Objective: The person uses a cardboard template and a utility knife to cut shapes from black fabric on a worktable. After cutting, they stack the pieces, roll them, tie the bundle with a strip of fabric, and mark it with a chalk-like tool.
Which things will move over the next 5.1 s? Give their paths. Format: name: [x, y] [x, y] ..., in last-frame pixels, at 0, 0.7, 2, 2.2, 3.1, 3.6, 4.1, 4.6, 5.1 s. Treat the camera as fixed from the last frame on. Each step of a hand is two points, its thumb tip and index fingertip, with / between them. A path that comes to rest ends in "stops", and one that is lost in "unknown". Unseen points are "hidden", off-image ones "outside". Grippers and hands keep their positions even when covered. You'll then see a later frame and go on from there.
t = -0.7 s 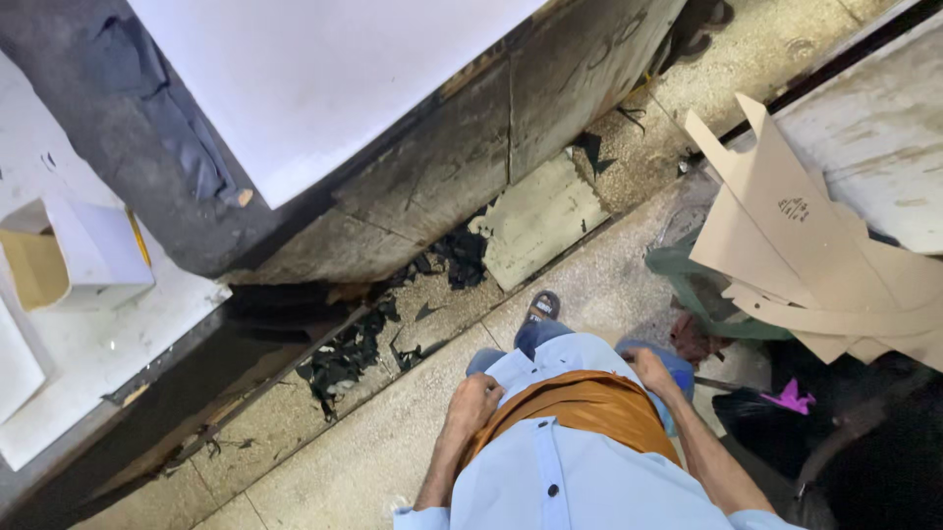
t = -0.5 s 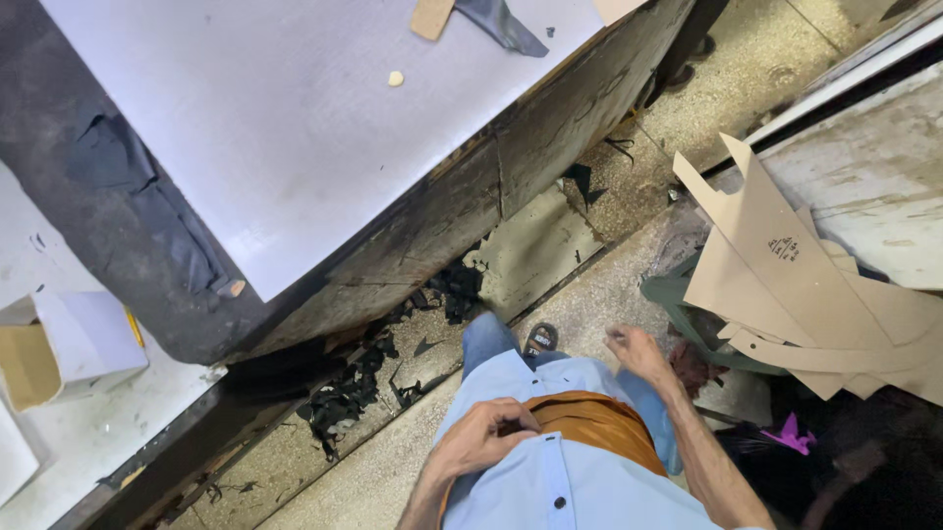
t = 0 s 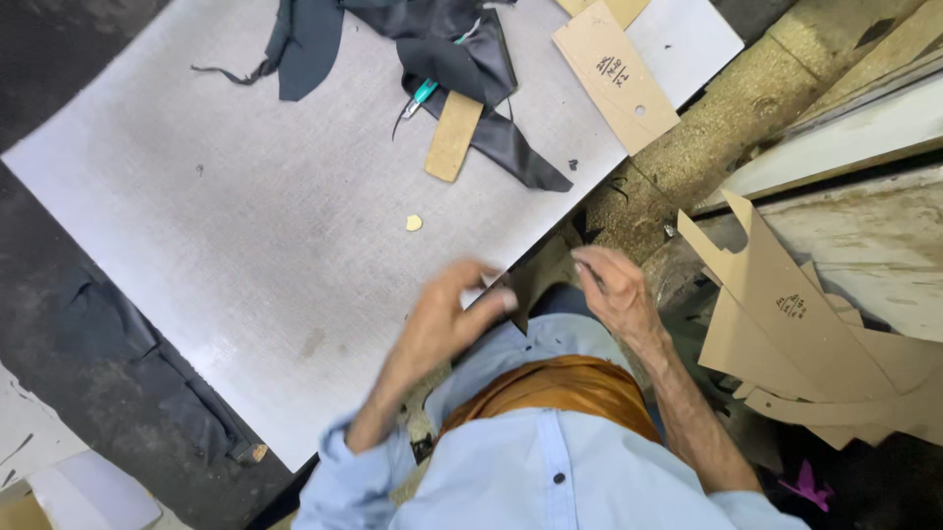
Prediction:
long black fabric piece: [494, 135] [401, 97] [314, 237] [305, 226] [267, 172] [324, 216] [302, 210] hidden hidden
large crumpled black fabric: [383, 18] [383, 18] [383, 18] [383, 18] outside [261, 68] [265, 87] [242, 17] [216, 86]
matte dark fabric offcut: hidden hidden hidden hidden hidden outside outside [261, 117] [139, 185]
left hand: [506, 301]/[497, 273] [265, 21]/[284, 55] [160, 316]/[155, 315] [281, 268]/[234, 246] [224, 190]/[209, 177] [288, 187]/[261, 173] [262, 181]/[242, 165] [247, 204]/[220, 187] [227, 203]/[180, 185]
right hand: [575, 268]/[573, 250] [535, 145]/[524, 128] [484, 158]/[485, 124] [467, 168]/[469, 127] [403, 30]/outside [335, 154]/[316, 124] outside [339, 219]/[316, 198] outside

